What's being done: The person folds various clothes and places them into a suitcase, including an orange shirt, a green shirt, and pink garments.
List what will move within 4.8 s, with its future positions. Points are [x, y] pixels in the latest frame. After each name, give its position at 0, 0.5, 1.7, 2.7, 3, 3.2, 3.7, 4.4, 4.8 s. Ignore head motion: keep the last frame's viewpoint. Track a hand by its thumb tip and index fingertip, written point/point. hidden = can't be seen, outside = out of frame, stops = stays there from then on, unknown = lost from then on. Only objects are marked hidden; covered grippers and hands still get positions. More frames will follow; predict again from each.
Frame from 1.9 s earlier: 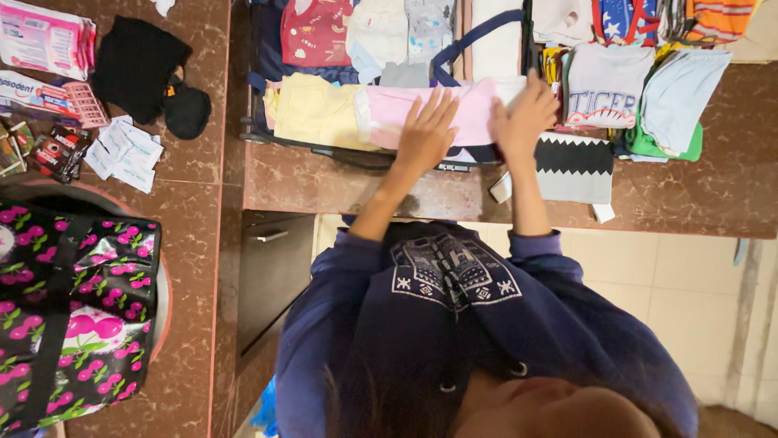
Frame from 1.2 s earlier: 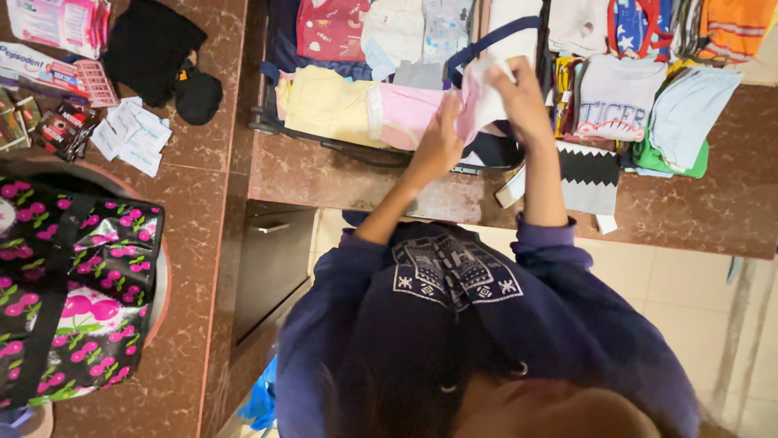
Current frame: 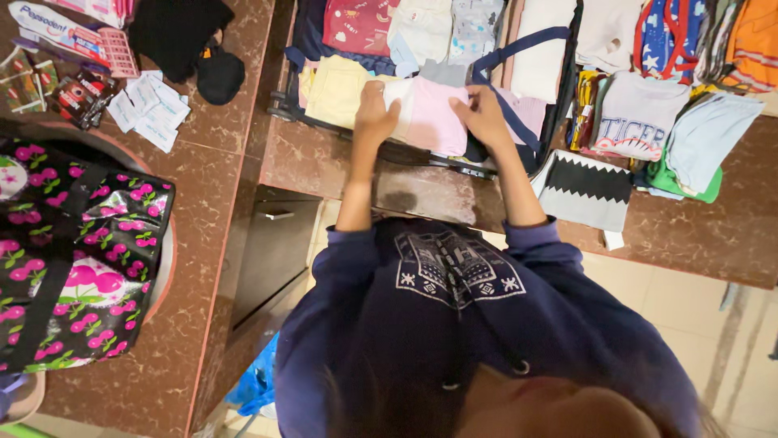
light pink pants with white waistband: [425, 116] [428, 111] [622, 137] [700, 195] [708, 167] stops
left hand: [396, 102]/[380, 85] [394, 101]/[388, 82] [642, 131]/[663, 107] [713, 192]/[756, 179] [705, 191]/[755, 177] [704, 189]/[753, 176] [715, 180]/[752, 148] [604, 82]/[607, 39] [473, 46]/[454, 24]
right hand: [453, 101]/[468, 88] [458, 104]/[466, 84] [644, 161]/[664, 136] [705, 211]/[752, 225] [689, 207]/[725, 214] [682, 204]/[719, 211] [693, 188]/[731, 198] [593, 100]/[637, 83] [495, 70]/[511, 37]

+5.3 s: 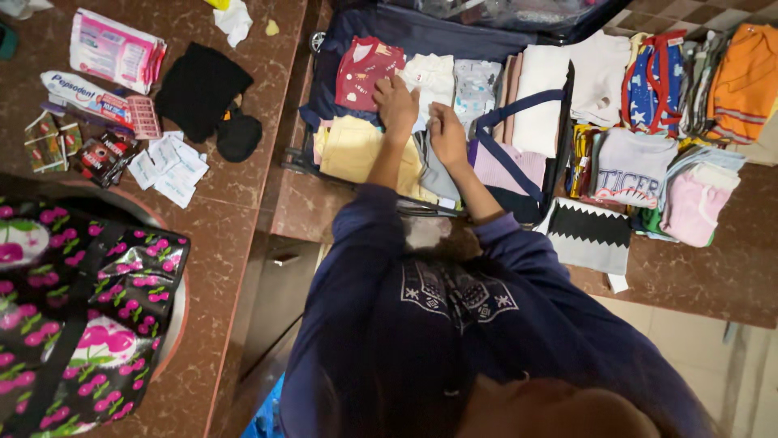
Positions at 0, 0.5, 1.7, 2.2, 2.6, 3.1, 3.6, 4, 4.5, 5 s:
white baby shorts: [428, 85] [432, 79] [514, 84] [495, 110] [494, 104] [508, 94] [497, 94] [503, 116] [503, 129] [492, 109]
left hand: [418, 88]/[396, 79] [432, 90]/[420, 88] [501, 106]/[497, 103] [461, 81]/[448, 78] [469, 84]/[455, 71] [487, 96]/[478, 78] [488, 100]/[477, 75] [482, 108]/[489, 87] [489, 119]/[507, 114] [475, 107]/[488, 73]
right hand: [437, 119]/[437, 104] [438, 109]/[441, 93] [518, 106]/[512, 99] [538, 97]/[533, 100] [518, 98]/[525, 101] [490, 118]/[504, 103] [482, 135]/[498, 105] [500, 119]/[544, 83] [525, 99]/[509, 102] [527, 99]/[508, 104]

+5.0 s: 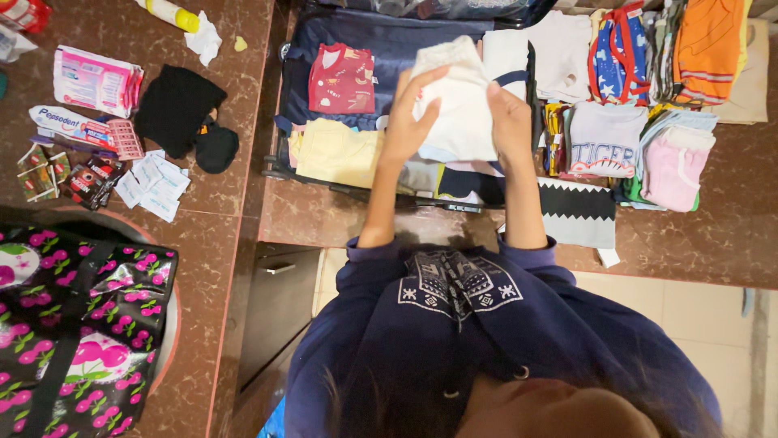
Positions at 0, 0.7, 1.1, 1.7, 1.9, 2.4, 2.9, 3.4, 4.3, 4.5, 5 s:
white baby shorts: [456, 103] [462, 98] [504, 110] [617, 149] [646, 148] [632, 151] [644, 136] stops
navy suitcase strap: [511, 78] [511, 78] [511, 78] [511, 78] [511, 78] [511, 78] [511, 78] [511, 78] [511, 78] [452, 67] [465, 55]
left hand: [437, 103]/[444, 69] [450, 110]/[455, 72] [491, 113]/[496, 80] [606, 169]/[641, 114] [636, 174]/[670, 119] [635, 169]/[661, 131] [653, 154]/[694, 127] [654, 155]/[682, 125] [453, 82]/[439, 62] [433, 95]/[423, 79] [456, 81]/[459, 70]
right hand: [490, 90]/[473, 97] [497, 122]/[489, 109] [534, 143]/[538, 99] [643, 190]/[664, 148] [680, 192]/[697, 152] [666, 188]/[685, 162] [642, 181]/[694, 174] [617, 186]/[669, 190] [497, 113]/[518, 86] [458, 103]/[467, 70] [464, 83]/[462, 62]

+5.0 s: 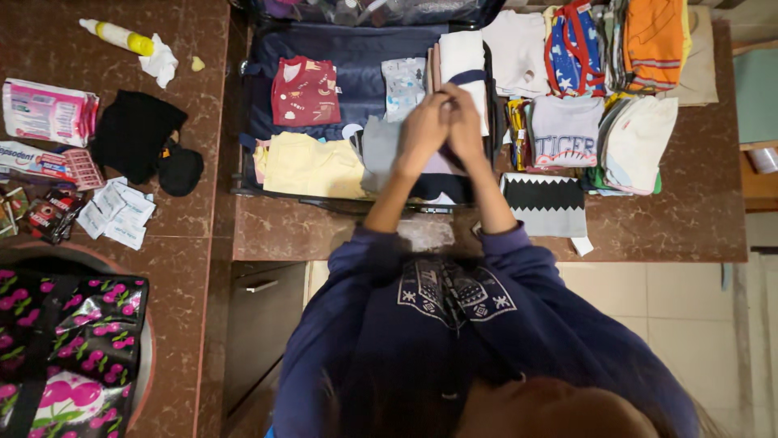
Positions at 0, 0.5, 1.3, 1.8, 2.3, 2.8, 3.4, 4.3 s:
navy suitcase strap: [452, 88] [507, 81] [487, 83] stops
long folded white garment: [464, 73] [464, 73] [458, 56] [460, 62] [436, 87] [433, 103] [404, 136] [469, 182]
left hand: [444, 107]/[447, 95] [518, 128]/[526, 94] [451, 103]/[442, 84] [455, 102]/[449, 91] [443, 94]/[446, 86] [430, 108]/[436, 95] [394, 134]/[408, 114] [441, 178]/[422, 142]
right hand: [453, 106]/[449, 86] [535, 97]/[530, 84] [456, 106]/[463, 83] [454, 108]/[462, 85] [456, 131]/[451, 111] [457, 135]/[466, 116] [432, 167]/[435, 159] [510, 191]/[530, 183]

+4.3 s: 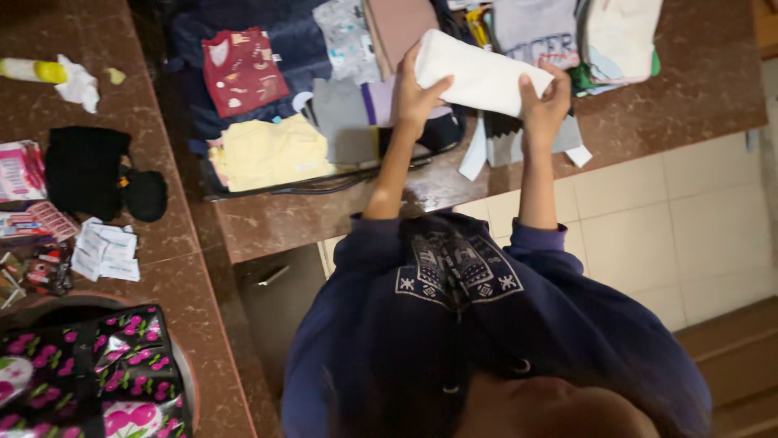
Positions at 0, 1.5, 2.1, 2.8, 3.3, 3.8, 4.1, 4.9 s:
long folded white garment: [481, 77] [576, 101] [689, 93] [654, 67] [657, 40] stops
left hand: [451, 79]/[423, 43] [573, 107]/[563, 78] [706, 67]/[741, 36] [673, 71]/[705, 45] [661, 78]/[677, 55] [666, 69]/[680, 49] [666, 60]/[684, 40] [553, 114]/[593, 82]
right hand: [525, 80]/[544, 66] [641, 88]/[651, 80] [737, 130]/[756, 128] [688, 109]/[726, 89] [672, 113]/[724, 78] [604, 117]/[611, 94] [586, 187]/[576, 144] [427, 22]/outside

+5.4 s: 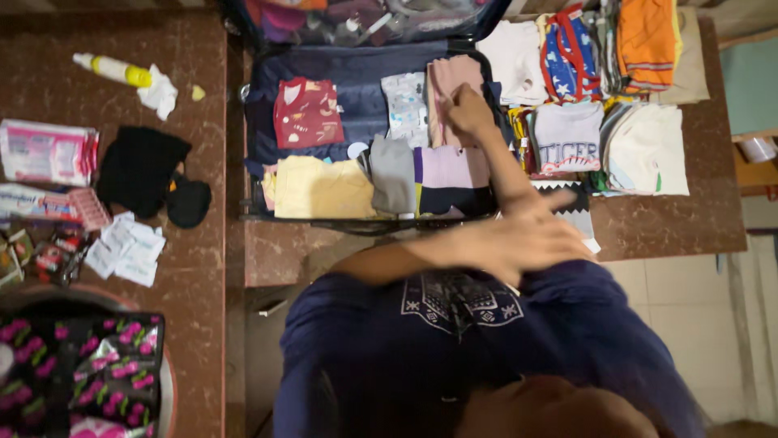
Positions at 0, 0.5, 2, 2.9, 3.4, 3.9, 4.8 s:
folded dusty pink top: [455, 100] [445, 88] [453, 91] [580, 112] [698, 180] [676, 190] [670, 180]
left hand: [527, 279]/[580, 259] [443, 104]/[425, 98] [454, 76]/[453, 64] [562, 81]/[557, 62] [689, 142]/[696, 130] [691, 155]/[698, 139] [670, 193]/[699, 165]
right hand: [446, 106]/[459, 99] [456, 100]/[474, 76] [471, 117]/[483, 94] [589, 153]/[606, 137] [699, 218]/[715, 213] [671, 226]/[686, 220] [650, 216]/[692, 211]

